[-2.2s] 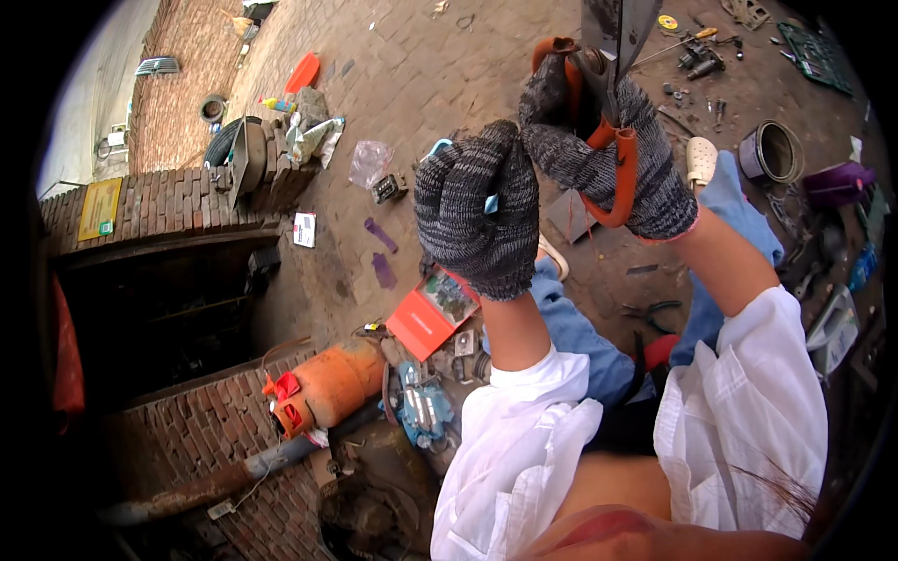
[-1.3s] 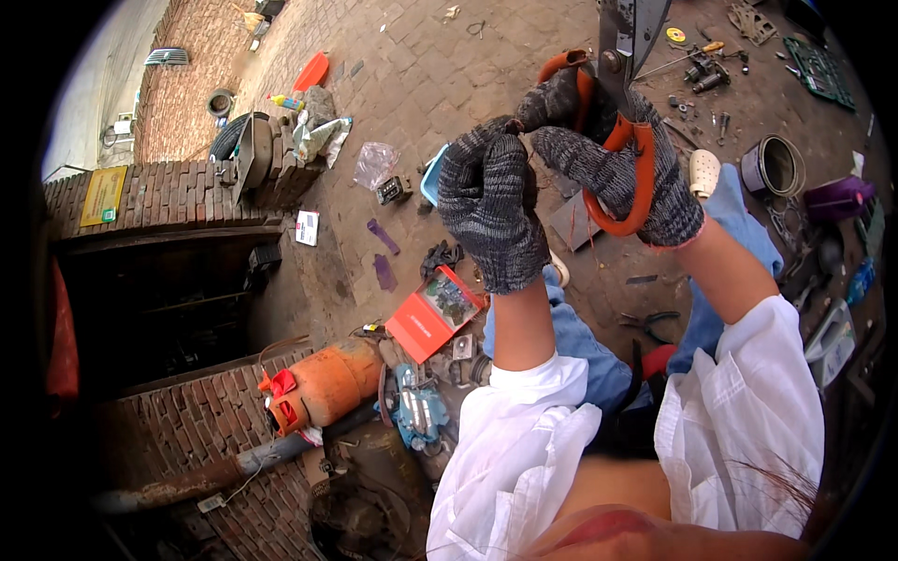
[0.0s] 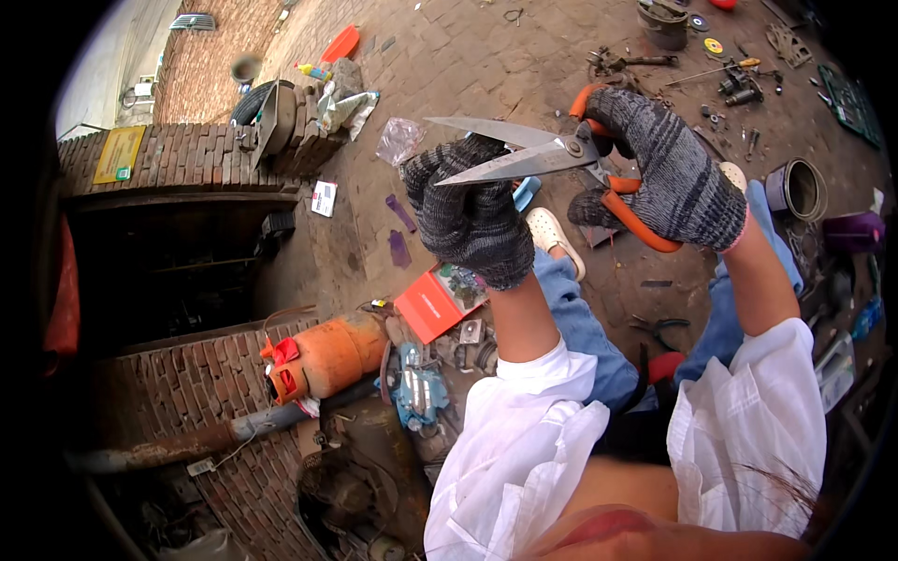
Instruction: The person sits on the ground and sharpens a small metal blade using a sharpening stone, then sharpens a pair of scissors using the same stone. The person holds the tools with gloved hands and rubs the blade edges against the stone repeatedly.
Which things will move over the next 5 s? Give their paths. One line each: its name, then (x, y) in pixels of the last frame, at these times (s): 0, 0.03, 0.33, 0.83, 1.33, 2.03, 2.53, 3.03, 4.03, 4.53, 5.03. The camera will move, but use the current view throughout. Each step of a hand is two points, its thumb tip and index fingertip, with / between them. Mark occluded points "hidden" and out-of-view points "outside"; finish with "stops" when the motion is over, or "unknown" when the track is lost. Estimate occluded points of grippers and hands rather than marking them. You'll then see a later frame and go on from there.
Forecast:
large scissors with orange handles: (575, 149) (574, 147) (572, 145) (577, 140) (572, 138) (573, 134) (571, 133) (574, 132) (571, 133) (573, 135) (573, 127)
left hand: (502, 169)/(475, 156) (502, 168)/(478, 157) (488, 177)/(456, 162) (494, 167)/(471, 156) (491, 165)/(478, 146) (505, 150)/(481, 134) (501, 153)/(475, 139) (515, 157)/(481, 139) (485, 149)/(486, 130) (490, 155)/(493, 133) (486, 149)/(490, 140)
right hand: (597, 210)/(583, 103) (597, 210)/(584, 103) (602, 185)/(591, 111) (591, 211)/(588, 102) (581, 210)/(583, 107) (599, 165)/(594, 99) (599, 166)/(594, 95) (593, 164)/(601, 98) (587, 165)/(600, 105) (593, 162)/(598, 88) (586, 185)/(589, 113)

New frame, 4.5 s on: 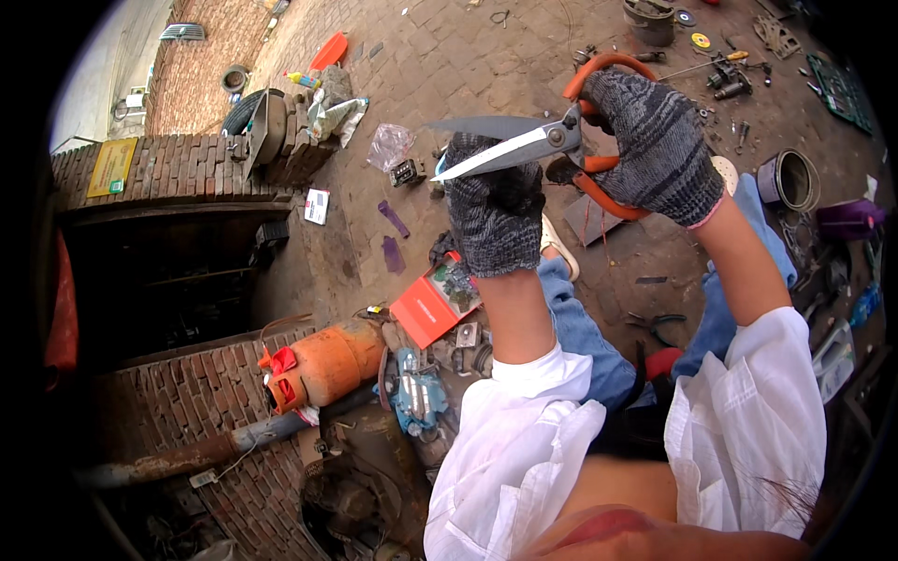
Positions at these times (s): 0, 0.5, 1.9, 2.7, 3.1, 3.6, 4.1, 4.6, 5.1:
large scissors with orange handles: (558, 136) (558, 128) (559, 149) (556, 150) (555, 149) (555, 151) (554, 127) (610, 64) (623, 50)
left hand: (476, 159)/(479, 138) (472, 154)/(477, 145) (490, 169)/(468, 141) (486, 161)/(463, 139) (489, 161)/(465, 138) (494, 164)/(472, 143) (480, 157)/(475, 142) (543, 140)/(531, 121) (562, 143)/(543, 119)
right hand: (579, 162)/(581, 88) (574, 186)/(574, 114) (580, 189)/(577, 107) (584, 183)/(574, 100) (584, 186)/(573, 109) (586, 186)/(576, 111) (564, 173)/(567, 111) (565, 150)/(555, 116) (609, 150)/(560, 103)

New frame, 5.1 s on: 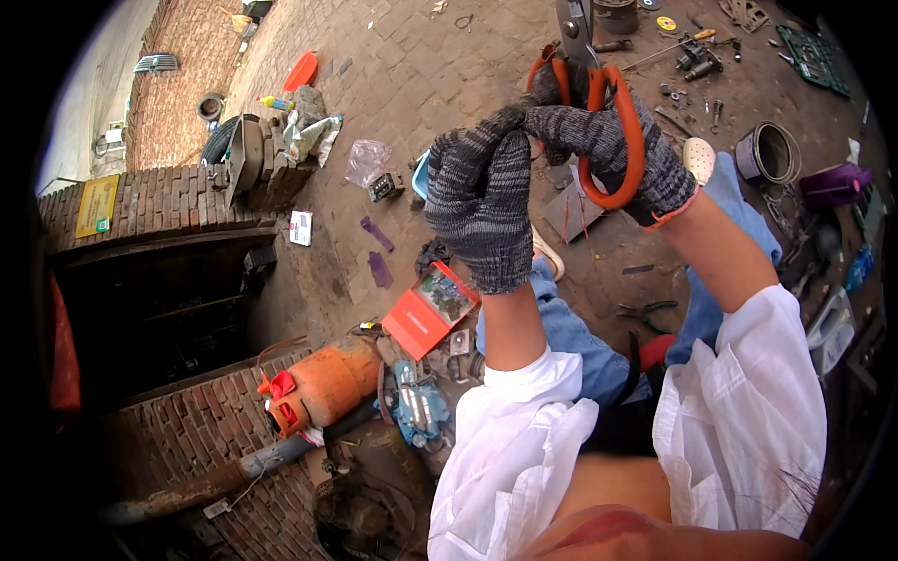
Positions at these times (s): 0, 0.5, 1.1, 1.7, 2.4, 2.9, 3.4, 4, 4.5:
large scissors with orange handles: (577, 42) (543, 55) (548, 50) (569, 43) (580, 49) (597, 63) (571, 83) (522, 129) (502, 151)
left hand: (521, 145)/(499, 123) (491, 151)/(480, 136) (498, 150)/(482, 134) (489, 148)/(480, 132) (503, 152)/(491, 146) (499, 145)/(487, 131) (463, 164)/(446, 142) (426, 182)/(412, 167) (428, 182)/(415, 165)
right hand: (572, 146)/(518, 104) (537, 151)/(512, 116) (545, 146)/(520, 123) (542, 149)/(518, 106) (542, 156)/(523, 120) (537, 148)/(534, 102) (555, 166)/(533, 98) (556, 166)/(535, 102) (539, 183)/(520, 116)

